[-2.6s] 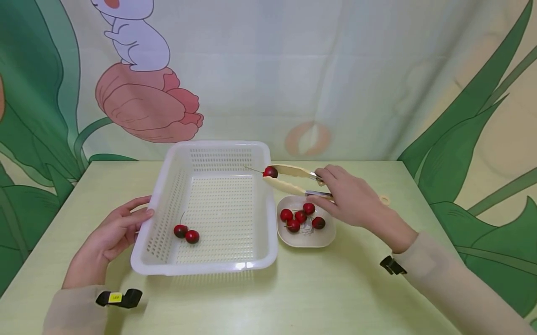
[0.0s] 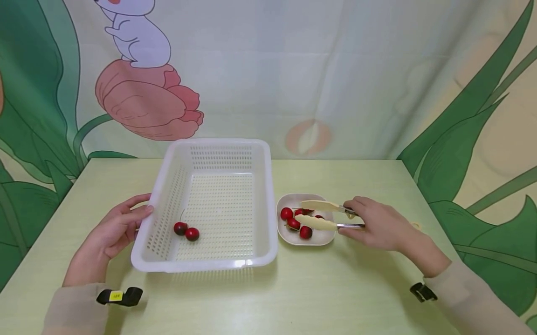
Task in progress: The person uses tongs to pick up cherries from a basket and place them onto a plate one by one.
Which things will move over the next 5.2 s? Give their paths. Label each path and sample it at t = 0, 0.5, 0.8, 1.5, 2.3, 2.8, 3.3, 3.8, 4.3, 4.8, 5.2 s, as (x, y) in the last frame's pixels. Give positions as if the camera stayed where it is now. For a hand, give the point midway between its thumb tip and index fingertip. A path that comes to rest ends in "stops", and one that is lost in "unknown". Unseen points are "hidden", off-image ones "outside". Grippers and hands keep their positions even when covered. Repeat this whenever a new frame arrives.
cream and metal tongs: (348, 218) (331, 204) (311, 199) (276, 200) (252, 206) (236, 217) (233, 220) (230, 223) (231, 223) (235, 216) (247, 209)
red cherry: (192, 234) (192, 234) (192, 234) (192, 234) (192, 234) (192, 234) (192, 234) (192, 234) (192, 232) (192, 221) (198, 208)
right hand: (327, 215) (311, 201) (296, 199) (265, 199) (243, 206) (231, 215) (227, 219) (225, 222) (226, 222) (230, 214) (239, 209)

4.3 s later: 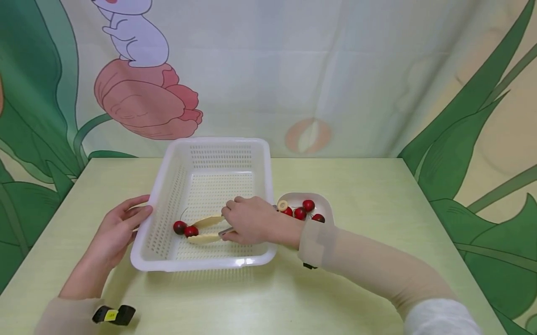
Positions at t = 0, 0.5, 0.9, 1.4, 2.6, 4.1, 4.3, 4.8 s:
cream and metal tongs: (231, 222) (235, 215) (247, 208) (277, 195) (334, 206) (357, 220) (355, 213) (338, 201)
red cherry: (191, 232) (191, 220) (197, 207) (226, 182) (289, 188) (308, 220) stops
right hand: (226, 221) (230, 214) (239, 208) (266, 196) (314, 204) (334, 215) (332, 210) (319, 198)

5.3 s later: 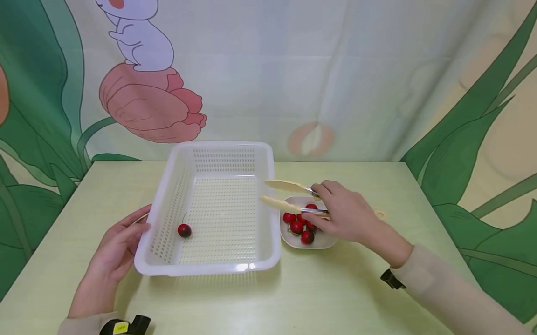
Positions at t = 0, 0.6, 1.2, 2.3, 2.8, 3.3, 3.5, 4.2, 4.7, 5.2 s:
cream and metal tongs: (315, 202) (287, 205) (264, 202) (229, 219) (224, 222) (223, 223) (224, 222) (232, 210) (244, 204) (262, 193)
dark red cherry: (185, 230) (185, 230) (185, 230) (185, 230) (185, 230) (183, 230) (184, 228) (185, 214) (193, 204) (211, 187)
right hand: (298, 200) (273, 203) (254, 201) (225, 219) (220, 220) (219, 221) (221, 219) (227, 210) (236, 203) (252, 193)

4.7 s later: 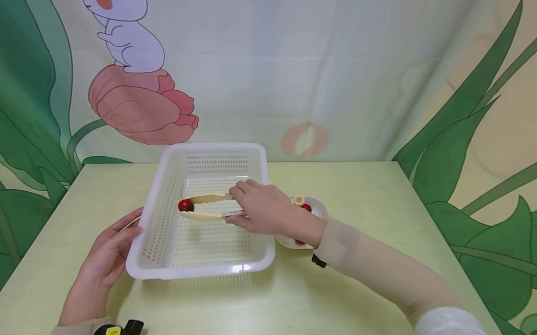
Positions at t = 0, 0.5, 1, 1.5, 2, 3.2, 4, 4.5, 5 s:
cream and metal tongs: (237, 205) (255, 193) (278, 187) (302, 190) (320, 197) (333, 213) (333, 216) (337, 209) (347, 206)
dark red cherry: (185, 206) (203, 189) (227, 174) (253, 174) (273, 181) (290, 203) (287, 210) stops
right hand: (229, 204) (245, 194) (265, 187) (286, 191) (301, 196) (313, 210) (313, 212) (317, 206) (328, 205)

